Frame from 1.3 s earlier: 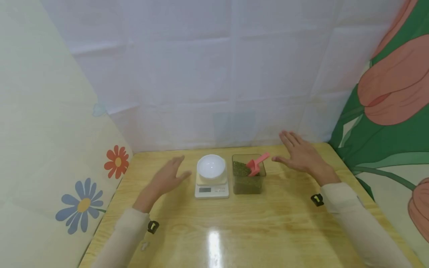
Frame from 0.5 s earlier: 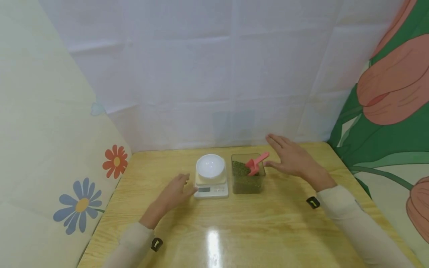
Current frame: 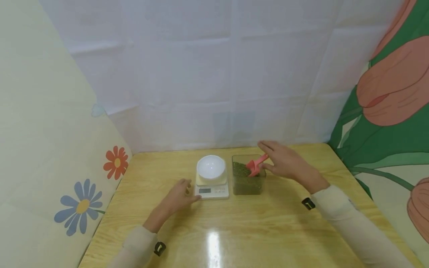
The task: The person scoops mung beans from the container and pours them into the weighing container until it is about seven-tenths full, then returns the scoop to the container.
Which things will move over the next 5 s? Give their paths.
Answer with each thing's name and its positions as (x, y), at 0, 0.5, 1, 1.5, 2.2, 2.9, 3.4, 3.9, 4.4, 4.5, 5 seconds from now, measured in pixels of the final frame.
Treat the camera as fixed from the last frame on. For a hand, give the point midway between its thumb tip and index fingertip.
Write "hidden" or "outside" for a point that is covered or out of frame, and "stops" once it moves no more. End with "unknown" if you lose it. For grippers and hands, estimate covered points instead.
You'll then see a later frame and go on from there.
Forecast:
left hand: (197, 191) (200, 196) (203, 199) stops
right hand: (263, 156) (260, 160) (261, 164) (262, 168) (261, 169) (262, 169) (263, 166) stops

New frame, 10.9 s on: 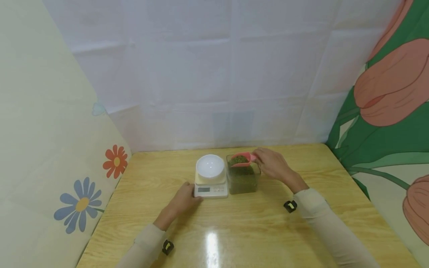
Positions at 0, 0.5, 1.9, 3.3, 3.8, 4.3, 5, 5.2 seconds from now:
pink plastic scoop: (243, 159) (243, 158) (235, 154) (226, 154) stops
right hand: (255, 159) (256, 158) (248, 154) (236, 154) stops

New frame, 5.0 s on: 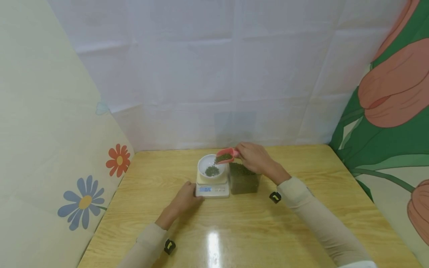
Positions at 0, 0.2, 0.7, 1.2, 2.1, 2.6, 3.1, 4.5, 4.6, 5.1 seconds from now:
pink plastic scoop: (227, 155) (227, 155) (227, 155) (227, 155) (229, 155) (229, 155) (232, 154) (246, 155) (247, 155) (249, 158)
right hand: (237, 155) (237, 156) (237, 156) (237, 156) (238, 155) (239, 155) (243, 155) (258, 156) (258, 156) (261, 159)

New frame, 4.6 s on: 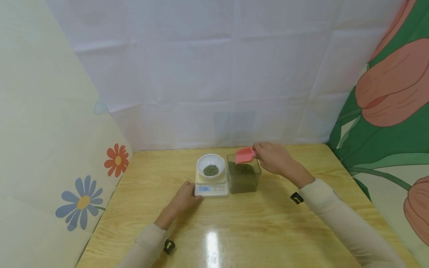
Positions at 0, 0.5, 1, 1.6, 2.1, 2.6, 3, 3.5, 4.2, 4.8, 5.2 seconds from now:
pink plastic scoop: (246, 154) (248, 158) (249, 161) (248, 164) (247, 164) (246, 164) (246, 164) (243, 164) stops
right hand: (257, 156) (259, 158) (261, 160) (258, 163) (257, 164) (256, 164) (254, 163) (252, 162) (251, 162) stops

